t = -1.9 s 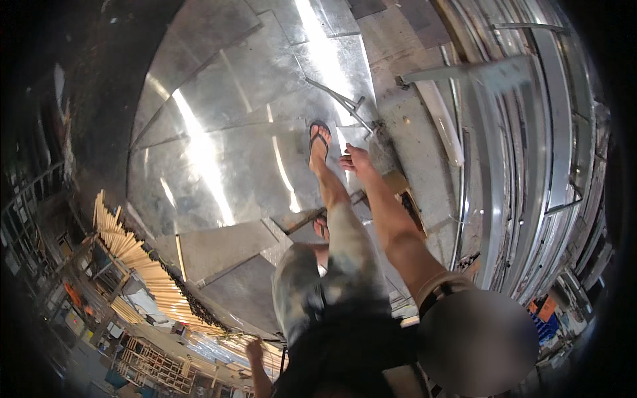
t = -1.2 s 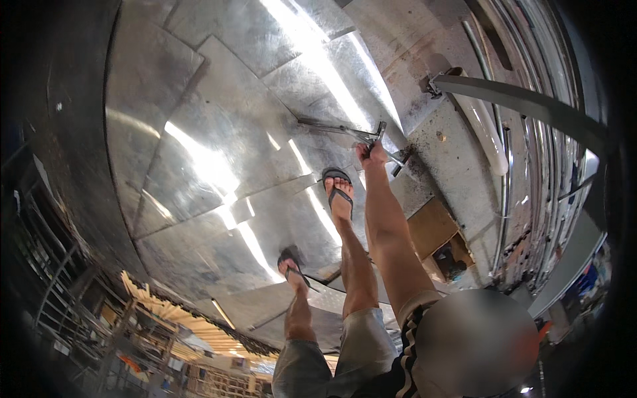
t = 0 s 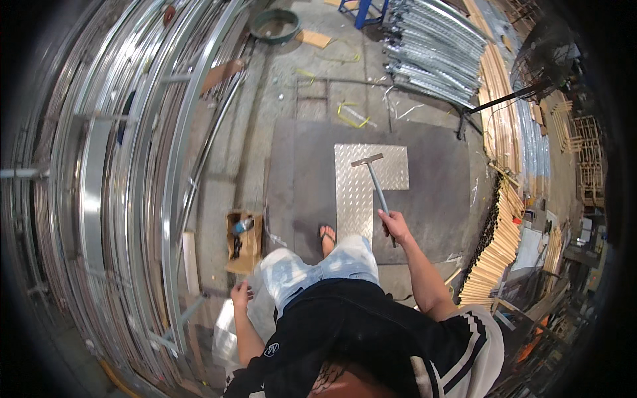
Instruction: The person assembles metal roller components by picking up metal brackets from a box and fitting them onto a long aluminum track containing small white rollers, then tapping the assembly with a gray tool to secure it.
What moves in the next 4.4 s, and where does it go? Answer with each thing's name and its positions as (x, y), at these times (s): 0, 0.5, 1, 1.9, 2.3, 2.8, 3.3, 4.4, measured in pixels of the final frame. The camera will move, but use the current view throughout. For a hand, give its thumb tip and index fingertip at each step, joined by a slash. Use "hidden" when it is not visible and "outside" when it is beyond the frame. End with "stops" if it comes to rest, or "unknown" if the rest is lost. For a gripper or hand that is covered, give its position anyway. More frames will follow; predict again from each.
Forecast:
gray metal-handled hammer: (378, 189) (386, 160) (383, 59) outside outside outside outside outside
left hand: (245, 280)/(246, 283) (234, 152)/(233, 161) (250, 23)/(248, 28) outside outside outside outside outside
right hand: (379, 210)/(384, 222) (383, 176)/(386, 183) (378, 83)/(380, 88) outside outside outside outside outside

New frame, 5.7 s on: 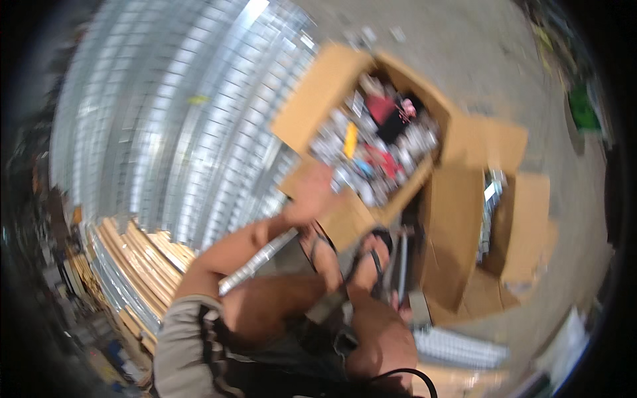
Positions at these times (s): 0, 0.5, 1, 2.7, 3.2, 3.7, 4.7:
metal track with white rollers: (261, 259) (250, 269) (269, 238) (311, 212) stops
left hand: (345, 193)/(328, 170) (343, 201)/(334, 180) (347, 194)/(327, 179) (367, 191)/(344, 178) (367, 191)/(346, 179) (370, 193)/(349, 180) (370, 190)/(353, 171)
right hand: (390, 289)/(393, 294) (390, 264)/(395, 263) (381, 177)/(388, 155) (376, 173)/(370, 152) (381, 177)/(375, 153) (378, 170)/(369, 150) (376, 169)/(366, 151)

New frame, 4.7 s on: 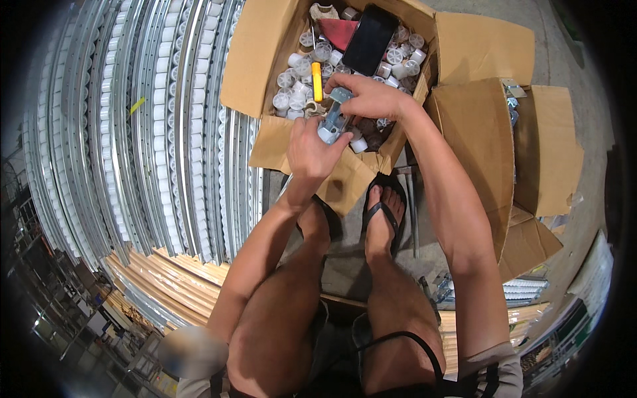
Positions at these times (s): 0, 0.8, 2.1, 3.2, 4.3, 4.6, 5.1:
metal track with white rollers: (286, 187) (286, 190) (290, 208) (307, 158) (284, 148) (286, 149) (289, 148)
metal end bracket: (338, 104) (343, 109) (347, 118) (333, 119) (298, 113) stops
left hand: (348, 136)/(321, 120) (352, 136)/(320, 119) (344, 157)/(324, 136) (331, 156)/(306, 141) (309, 139)/(274, 115) (310, 137)/(280, 115) (315, 137)/(285, 119)
right hand: (345, 110)/(328, 92) (353, 114)/(336, 93) (355, 123)/(343, 102) (348, 131)/(324, 106) (313, 128)/(280, 95) (314, 127)/(281, 95) (321, 96)/(321, 66)

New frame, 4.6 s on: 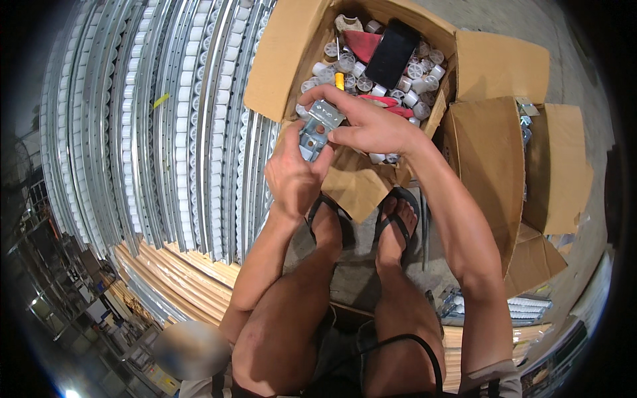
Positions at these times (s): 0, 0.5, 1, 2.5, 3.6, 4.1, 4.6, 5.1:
gray metal-handled hammer: (425, 227) (425, 218) (424, 213) (416, 107) (387, 137) (436, 103) (438, 105) (437, 95)
metal track with white rollers: (307, 155) (310, 154) (304, 154) (320, 158) (316, 157) (317, 157) (321, 155) (324, 153)
metal end bracket: (321, 121) (325, 120) (322, 118) (340, 125) (333, 131) (334, 126) stops
left hand: (331, 145)/(304, 122) (336, 145)/(308, 126) (335, 143)/(303, 126) (346, 150)/(320, 133) (341, 150)/(315, 135) (340, 150)/(314, 137) (346, 151)/(316, 139) (343, 152)/(318, 142)
right hand: (336, 136)/(306, 103) (345, 106)/(346, 77) (417, 230)/(429, 221) (441, 151)/(429, 152) (427, 149)/(416, 151) (450, 140)/(436, 142) (447, 143)/(440, 140) (454, 141)/(449, 134)

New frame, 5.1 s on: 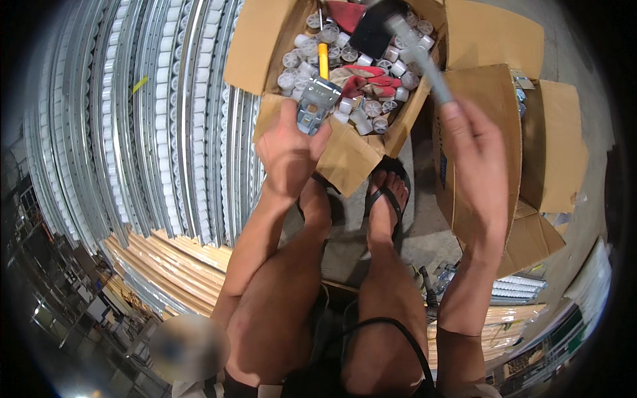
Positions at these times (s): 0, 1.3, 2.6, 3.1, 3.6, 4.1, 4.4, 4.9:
gray metal-handled hammer: (424, 63) (380, 82) hidden hidden (391, 171) stops
metal track with white rollers: (306, 127) (260, 204) (220, 255) outside (542, 328) (495, 313) (480, 312) (477, 300)
metal end bracket: (320, 97) (322, 109) hidden hidden hidden hidden hidden hidden
left hand: (326, 125)/(299, 116) (307, 151)/(289, 119) (239, 238)/(227, 228) (195, 368)/outside (358, 373)/outside (208, 156)/(157, 43) (193, 115)/(163, 23) (181, 108)/(154, 32)
right hand: (444, 108)/(439, 102) (410, 117)/(413, 125) (353, 198)/(276, 162) (529, 357)/(560, 362) (489, 334)/(494, 327) (478, 300)/(471, 299) (460, 298)/(454, 300) (461, 289)/(454, 292)

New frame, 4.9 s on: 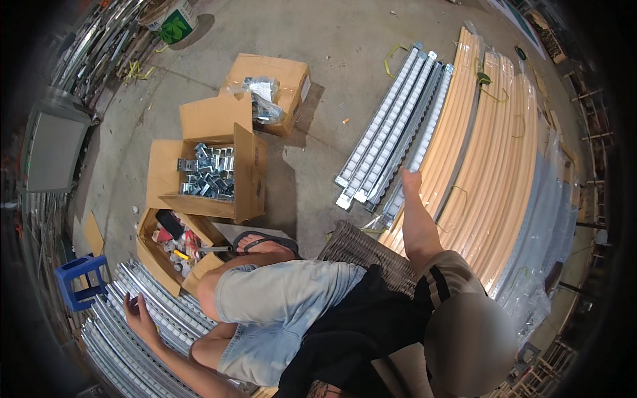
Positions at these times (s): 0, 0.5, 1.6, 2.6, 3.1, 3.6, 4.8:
metal track with white rollers: hidden hidden hidden (195, 345) (195, 345) (178, 335) (160, 381)
left hand: (137, 296)/(127, 293) (141, 287)/(131, 282) (235, 343)/(232, 347) (198, 355)/(193, 367) (201, 358)/(200, 367) (209, 345)/(213, 347) (177, 375)/(175, 378)
right hand: (401, 168)/(411, 173) (410, 160)/(417, 170) (401, 108)/(404, 110) (291, 150)/(280, 134) (300, 159)/(294, 148) (286, 176)/(283, 167) (123, 309)/(128, 303)

